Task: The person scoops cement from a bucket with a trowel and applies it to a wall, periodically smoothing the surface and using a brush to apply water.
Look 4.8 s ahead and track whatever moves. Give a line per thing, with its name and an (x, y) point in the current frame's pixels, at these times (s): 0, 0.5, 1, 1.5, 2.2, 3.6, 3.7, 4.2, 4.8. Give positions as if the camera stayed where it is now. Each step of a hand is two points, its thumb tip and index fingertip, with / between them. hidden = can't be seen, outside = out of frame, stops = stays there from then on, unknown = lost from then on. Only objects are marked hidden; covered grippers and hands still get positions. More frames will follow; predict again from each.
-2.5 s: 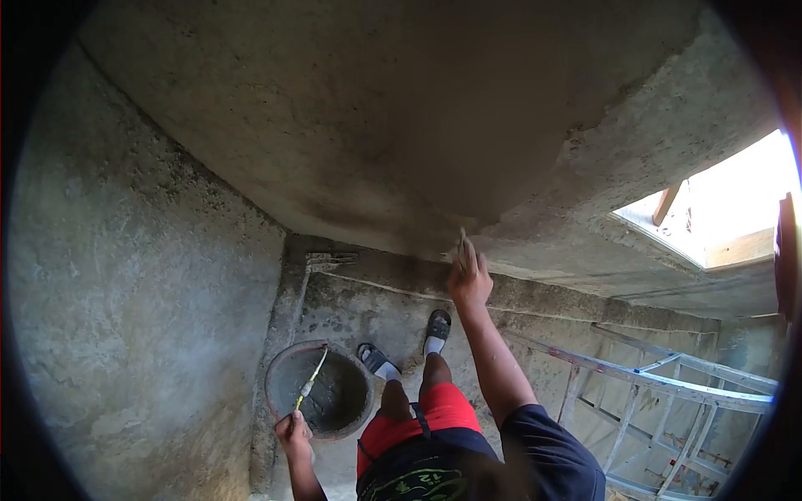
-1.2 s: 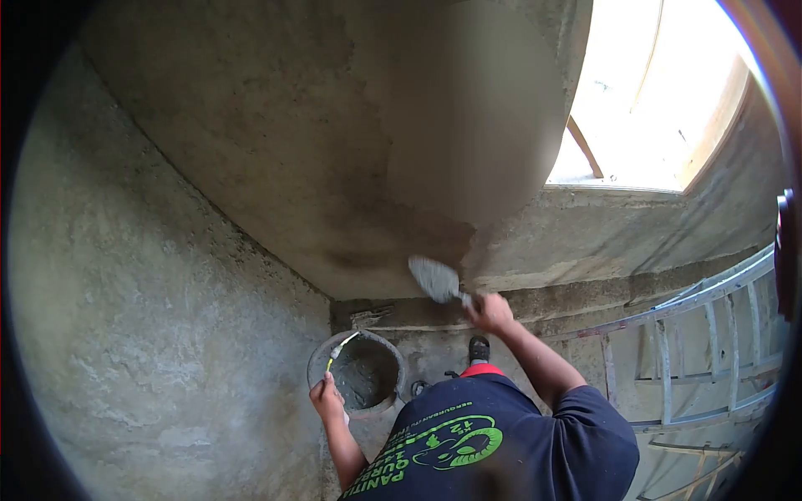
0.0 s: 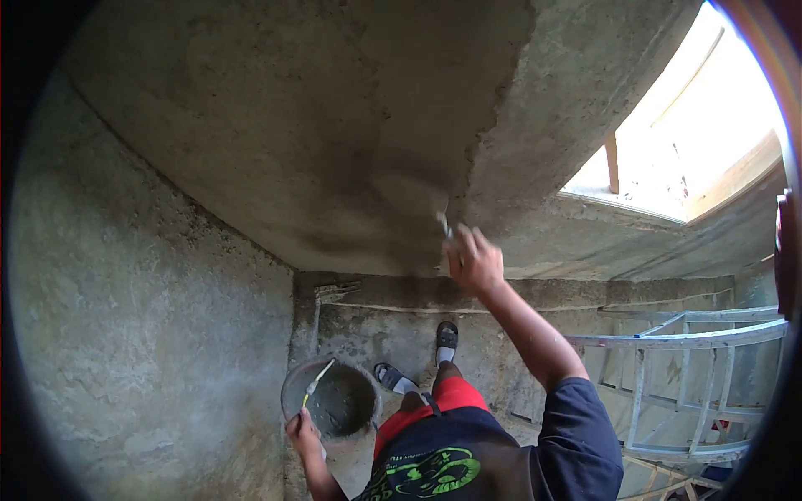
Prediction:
pointed metal trowel: (431, 209) (444, 200) (458, 129) (443, 212) (440, 234) (506, 76) (489, 106) (426, 253) outside
cement bucket with yellow handle: (331, 401) (331, 386) (335, 396) (338, 391) (337, 388) (333, 385) (334, 385) (335, 393) (326, 389)
left hand: (301, 409)/(306, 429) (302, 404)/(308, 424) (312, 405)/(317, 424) (312, 398)/(317, 418) (313, 398)/(319, 418) (309, 385)/(313, 404) (309, 388)/(313, 408) (310, 397)/(316, 415) (303, 388)/(311, 408)
right hand: (449, 246)/(459, 228) (434, 220)/(450, 211) (458, 171)/(473, 159) (455, 248)/(465, 239) (449, 258)/(464, 250) (524, 119)/(542, 99) (500, 149)/(517, 127) (455, 277)/(459, 260) outside

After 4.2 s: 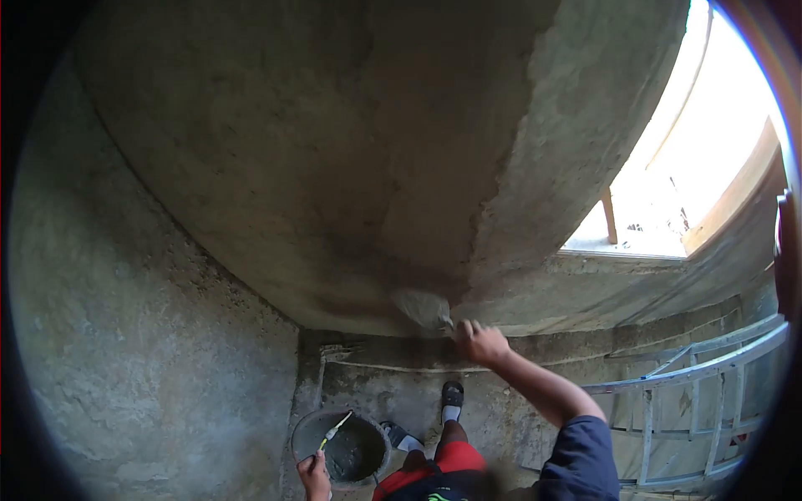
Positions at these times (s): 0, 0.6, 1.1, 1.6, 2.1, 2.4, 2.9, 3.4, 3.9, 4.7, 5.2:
pointed metal trowel: (434, 316) outside (446, 259) (460, 380) (476, 379) (453, 364) (458, 340) (469, 344) (461, 352) outside (493, 229)
cement bucket with yellow handle: (342, 448) (333, 444) (340, 448) (340, 456) (329, 441) (334, 428) (371, 414) (383, 427) (359, 449) (321, 474) (331, 469)
left hand: (317, 450)/(322, 469) (310, 442)/(317, 461) (319, 449)/(322, 468) (311, 455)/(316, 474) (305, 430)/(312, 442) (298, 422)/(304, 431) (314, 422)/(324, 437) (325, 444)/(340, 467) (305, 462)/(321, 482) (291, 470)/(300, 482) (290, 482)/(300, 500)
right hand: (462, 338)/(466, 322) (558, 34)/(582, 30) (465, 284)/(471, 275) (463, 402)/(472, 389) (483, 403)/(493, 397) (470, 383)/(478, 375) (480, 351)/(478, 338) (488, 349)/(485, 341) (485, 362)/(488, 358) (603, 17)/(612, 1) (509, 265)/(519, 241)

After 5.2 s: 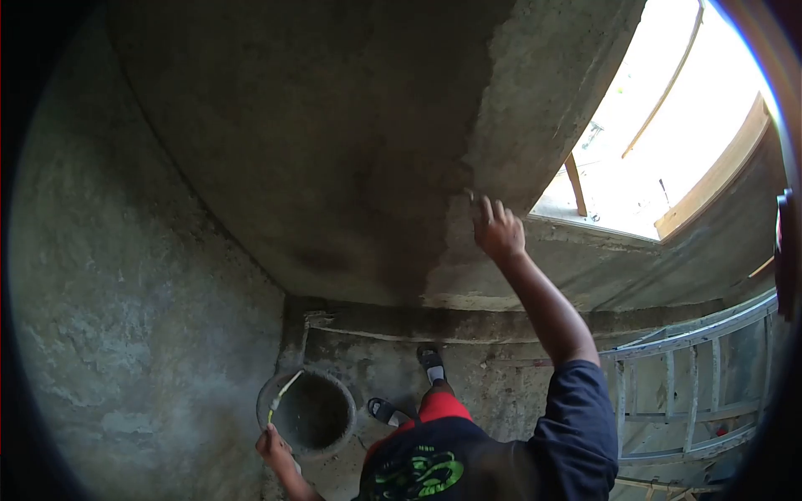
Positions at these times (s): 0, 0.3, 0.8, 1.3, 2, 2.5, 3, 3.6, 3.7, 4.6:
pointed metal trowel: (461, 188) (433, 267) (497, 104) (473, 185) (469, 197) (400, 385) (397, 363) (410, 345) (425, 335) (479, 160)
cement bucket with yellow handle: (307, 413) (305, 426) (306, 444) (311, 436) (322, 435) (343, 373) (380, 335) (371, 323) (360, 324) (321, 368)
left hand: (267, 426)/(276, 446) (276, 432)/(283, 451) (277, 441)/(285, 458) (272, 440)/(281, 461) (284, 435)/(289, 458) (318, 381)/(320, 400) (362, 336)/(354, 361) (342, 334)/(345, 355) (322, 342)/(329, 361) (292, 362)/(295, 384)
right hand: (475, 220)/(484, 199) (451, 291)/(454, 275) (511, 154)/(528, 137) (480, 222)/(494, 207) (468, 234)/(484, 221) (444, 381)/(440, 371) (415, 345)/(417, 346) (441, 338)/(443, 351) (460, 329)/(459, 341) (481, 200)/(492, 181)

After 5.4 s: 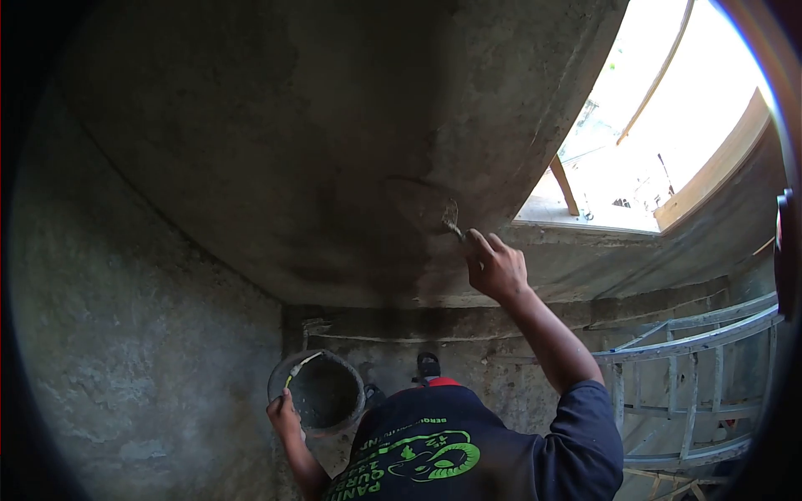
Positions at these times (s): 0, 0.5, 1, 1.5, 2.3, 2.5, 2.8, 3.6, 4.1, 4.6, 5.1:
pointed metal trowel: (437, 214) (445, 223) (477, 173) (439, 190) (451, 230) (451, 190) (437, 217) (413, 228) (421, 199) (418, 329) (408, 229)
cement bucket with yellow handle: (317, 392) (314, 391) (315, 397) (312, 400) (318, 397) (324, 399) (327, 399) (311, 403) (318, 414) (317, 408) (305, 400)
left hand: (284, 389)/(289, 411) (286, 391)/(290, 412) (288, 395)/(293, 416) (287, 399)/(291, 419) (289, 399)/(293, 420) (292, 397)/(296, 418) (299, 400)/(302, 420) (289, 411)/(292, 429) (298, 416)/(298, 434) (293, 410)/(296, 428) (287, 401)/(290, 421)
right hand: (469, 255)/(471, 233) (451, 266)/(463, 248) (475, 221)/(487, 200) (442, 234)/(455, 215) (480, 263)/(474, 236) (475, 234)/(476, 207) (452, 248)/(451, 225) (407, 256)/(420, 242) (428, 236)/(438, 217) (430, 355)/(436, 342) (418, 272)/(428, 253)

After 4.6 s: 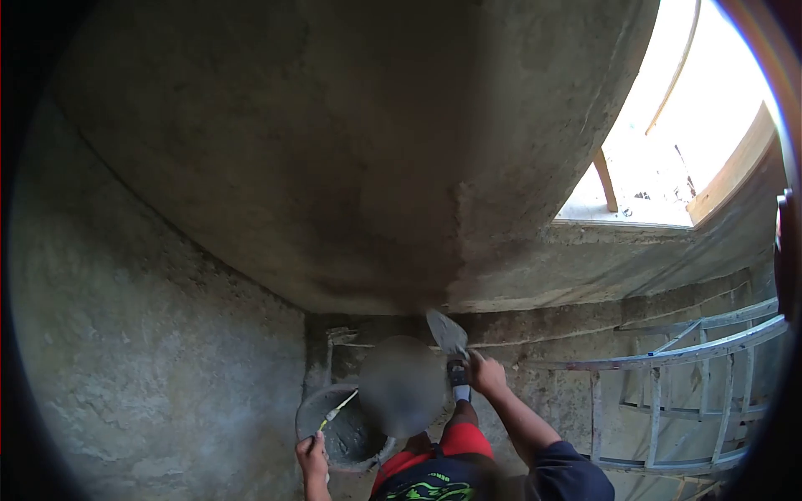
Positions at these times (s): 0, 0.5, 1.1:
pointed metal trowel: (452, 339) (447, 232) (453, 230)
right hand: (466, 367)/(472, 352) (458, 282)/(469, 260) (440, 263)/(452, 252)

